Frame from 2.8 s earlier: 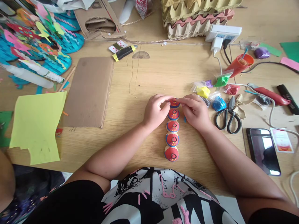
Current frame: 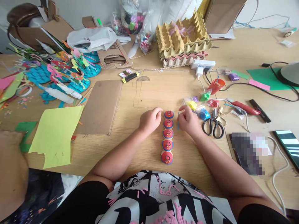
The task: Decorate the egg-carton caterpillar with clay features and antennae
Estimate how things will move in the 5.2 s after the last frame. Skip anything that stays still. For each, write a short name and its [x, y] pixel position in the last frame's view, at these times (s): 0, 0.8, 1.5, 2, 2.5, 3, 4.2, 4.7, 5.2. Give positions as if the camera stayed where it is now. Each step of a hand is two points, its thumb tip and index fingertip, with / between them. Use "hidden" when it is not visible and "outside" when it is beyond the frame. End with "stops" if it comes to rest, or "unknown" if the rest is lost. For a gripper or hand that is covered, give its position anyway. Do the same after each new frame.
left hand: [159, 113]/[162, 111] [160, 113]/[161, 108] [160, 113]/[161, 106] [160, 112]/[162, 106] [161, 113]/[164, 107] stops
right hand: [180, 116]/[177, 112] [179, 119]/[177, 115] [178, 120]/[175, 116] [189, 110]/[186, 108] [189, 106]/[192, 95] [186, 108]/[185, 103] [219, 78]/[221, 83] [212, 82]/[218, 86] [212, 82]/[224, 86]

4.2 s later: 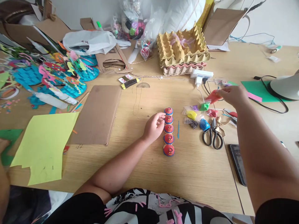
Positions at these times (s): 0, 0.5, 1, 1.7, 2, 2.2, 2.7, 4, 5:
bunch of wooden toothpicks: hidden hidden hidden [218, 85] [224, 83] [199, 110] [176, 125] [174, 124] [168, 121]
left hand: [163, 121]/[165, 115] [162, 121]/[165, 115] [162, 121]/[165, 115] [162, 121]/[165, 115] [162, 120]/[164, 115] [163, 119]/[164, 116] [172, 127]/[172, 124] [169, 124]/[167, 126] [166, 121]/[164, 124]
right hand: [217, 89]/[219, 94] [211, 92]/[217, 96] [211, 92]/[222, 96] [218, 88]/[219, 89] [224, 84]/[223, 86] [201, 104]/[203, 109] [178, 126]/[177, 128] [177, 127]/[179, 125] [180, 123]/[178, 124]

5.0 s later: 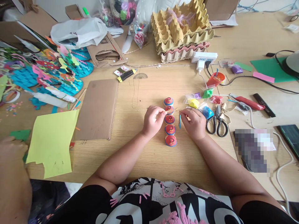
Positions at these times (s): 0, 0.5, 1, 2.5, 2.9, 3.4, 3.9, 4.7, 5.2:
bunch of wooden toothpicks: [168, 111] [145, 99] [150, 100] [167, 108] [167, 107] [165, 106] [167, 113] [170, 107] [169, 109]
left hand: [165, 111]/[164, 114] [141, 102]/[143, 103] [145, 102]/[147, 104] [162, 110]/[162, 112] [162, 109]/[162, 110] [158, 106]/[156, 107] [165, 111]/[164, 114] [170, 114]/[169, 116] [165, 112]/[168, 119]
right hand: [181, 113]/[179, 114] [153, 108]/[155, 109] [153, 106]/[154, 109] [169, 107]/[172, 116] [171, 104]/[174, 114] [172, 103]/[174, 109] [159, 118]/[166, 123] [169, 106]/[171, 111] [167, 109]/[169, 112]

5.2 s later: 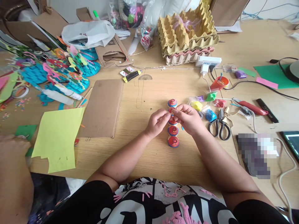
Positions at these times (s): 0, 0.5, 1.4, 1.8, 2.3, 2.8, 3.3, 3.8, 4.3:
bunch of wooden toothpicks: [173, 111] [176, 109] [178, 110] [180, 107] [175, 110] [173, 109] [173, 110] stops
left hand: [170, 114]/[172, 120] [171, 114]/[174, 118] [174, 119]/[171, 117] [170, 113]/[173, 117] stops

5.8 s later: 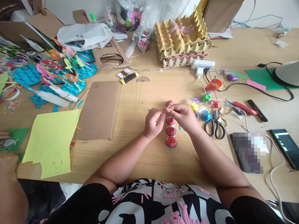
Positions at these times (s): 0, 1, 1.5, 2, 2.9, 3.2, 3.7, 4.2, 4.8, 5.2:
bunch of wooden toothpicks: [167, 108] [170, 112] [170, 112] [170, 109] [174, 107] [173, 110] [173, 108] [172, 109] stops
left hand: [166, 113]/[167, 118] [168, 115]/[169, 121] [168, 115]/[170, 117] [164, 111]/[166, 113] [165, 113]/[166, 111] [169, 116]/[170, 118] [168, 114]/[168, 117] [168, 114]/[169, 117] [165, 113]/[165, 120] [166, 114]/[166, 122]
right hand: [165, 111]/[166, 116] [176, 106]/[178, 109] [168, 111]/[171, 115] [174, 104]/[174, 109] [173, 106]/[173, 110] [176, 105]/[176, 108] [172, 107]/[173, 112] [168, 111]/[170, 115] [174, 110]/[176, 111] [174, 112]/[174, 111]

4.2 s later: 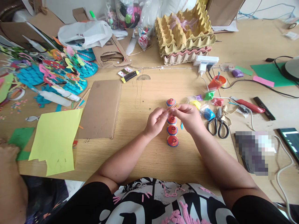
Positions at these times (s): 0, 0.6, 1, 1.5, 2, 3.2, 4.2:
bunch of wooden toothpicks: [172, 108] [171, 108] [171, 109] [172, 109] [166, 105] [171, 109] [170, 108]
left hand: [169, 112]/[170, 115] [166, 111]/[166, 118] [166, 113]/[166, 121] [166, 113]/[166, 121] [161, 110]/[163, 117] [166, 110]/[164, 120] [165, 110]/[164, 119]
right hand: [168, 109]/[171, 114] [174, 109]/[177, 109] [174, 110]/[174, 110] [182, 106]/[180, 110] [168, 113]/[170, 114] [177, 107]/[174, 107] [178, 108]/[175, 109]

